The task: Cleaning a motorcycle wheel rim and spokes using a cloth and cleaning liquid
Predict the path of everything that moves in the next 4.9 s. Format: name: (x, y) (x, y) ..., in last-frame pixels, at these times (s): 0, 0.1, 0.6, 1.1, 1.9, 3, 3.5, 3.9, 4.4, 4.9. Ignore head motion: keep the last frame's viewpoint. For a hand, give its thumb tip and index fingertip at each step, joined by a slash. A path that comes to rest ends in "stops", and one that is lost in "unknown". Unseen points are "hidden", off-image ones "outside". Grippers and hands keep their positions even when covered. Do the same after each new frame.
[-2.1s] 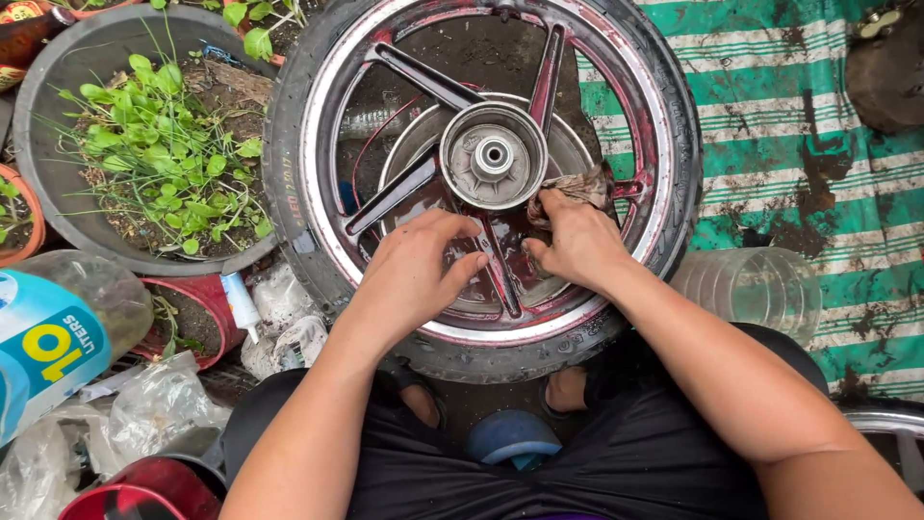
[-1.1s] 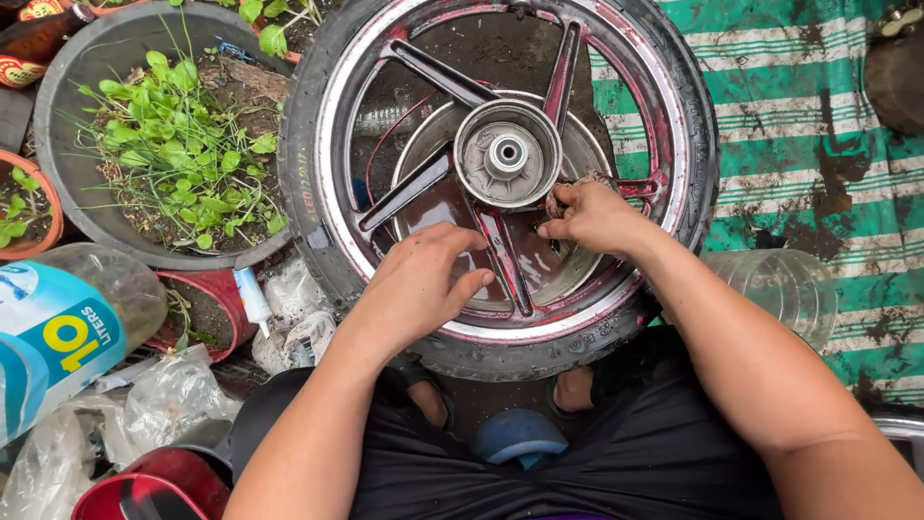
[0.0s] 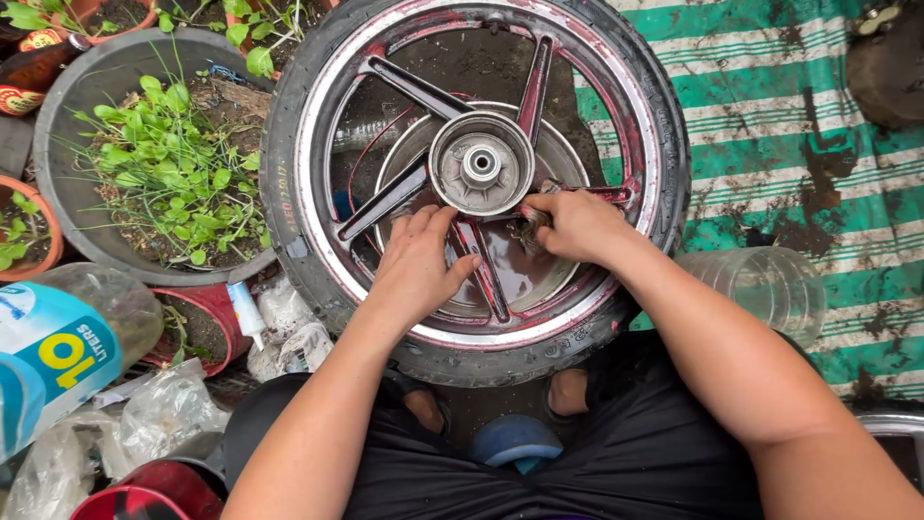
stained brownish cloth: (537, 217) (546, 214) (536, 211) (573, 221) (618, 200) (601, 214) (595, 219) (605, 220) (594, 227) (579, 237)
left hand: (475, 261)/(451, 210) (471, 260)/(453, 217) (464, 266)/(451, 216) (457, 268)/(443, 227) (476, 273)/(461, 228) (470, 274)/(463, 233) (480, 274)/(466, 232) (471, 290)/(463, 246) (485, 209)/(423, 196) (469, 155)/(441, 196)
right hand: (540, 231)/(525, 203) (557, 231)/(539, 204) (523, 253)/(526, 233) (582, 236)/(611, 214) (699, 158)/(703, 164) (649, 168)/(646, 160) (633, 131)/(634, 128) (638, 155)/(651, 163) (631, 204)/(638, 195) (606, 236)/(615, 233)

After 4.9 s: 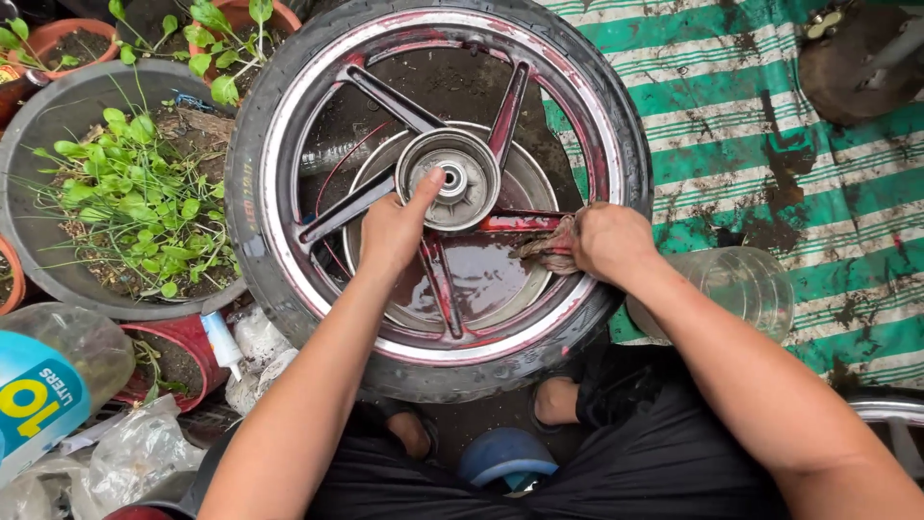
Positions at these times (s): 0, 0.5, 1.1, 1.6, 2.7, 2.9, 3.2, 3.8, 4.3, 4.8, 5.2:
stained brownish cloth: (556, 247) (531, 295) (488, 274) (486, 275) (511, 271) (503, 276) (459, 251) (522, 281) (529, 288) (527, 290) (561, 271)
left hand: (438, 176)/(415, 215) (416, 176)/(372, 170) (357, 250)/(350, 228) (388, 268)/(377, 242) (491, 291)/(491, 292) (500, 303)/(495, 293) (437, 254)/(433, 240) (503, 302)/(508, 287) (502, 297)/(509, 284) (501, 302)/(509, 290) (525, 330)/(533, 285)
right hand: (582, 245)/(591, 241) (549, 296)/(554, 297) (504, 296)/(494, 258) (479, 303)/(479, 252) (532, 251)/(538, 258) (508, 249)/(507, 249) (493, 246)/(474, 236) (564, 309)/(556, 294) (589, 311)/(555, 287) (576, 301)/(567, 290) (622, 246)/(600, 220)

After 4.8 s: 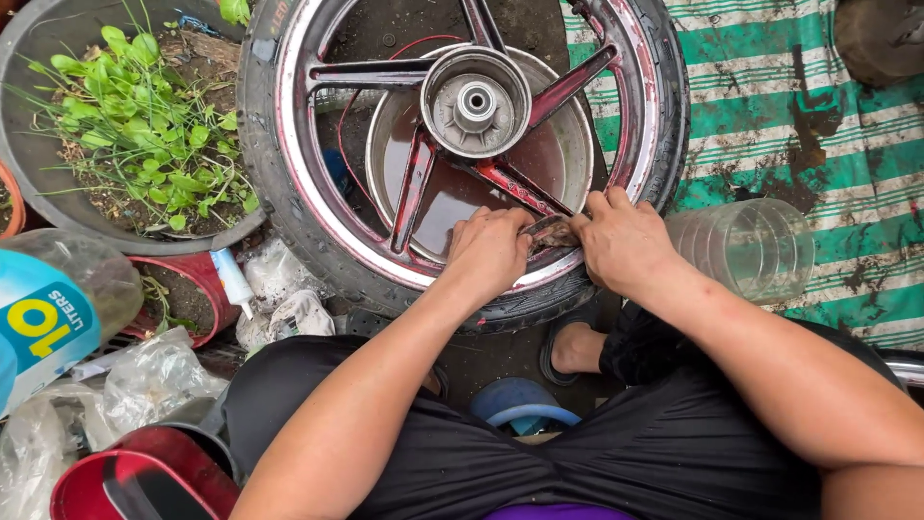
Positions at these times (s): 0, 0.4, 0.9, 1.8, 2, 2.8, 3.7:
stained brownish cloth: (549, 230) (586, 209) (566, 219) (560, 219) (590, 182) (570, 161) (554, 185)
left hand: (524, 238)/(531, 228) (549, 266)/(558, 221) (539, 256)/(542, 217) (527, 248)/(526, 215) (525, 235)/(523, 215) (559, 236)/(561, 205) (535, 228)/(530, 206)
right hand: (598, 244)/(587, 234) (650, 186)/(627, 161) (608, 259)/(601, 240) (612, 191)/(609, 203) (691, 100)/(678, 123) (615, 94)/(624, 99) (589, 133)/(572, 142)

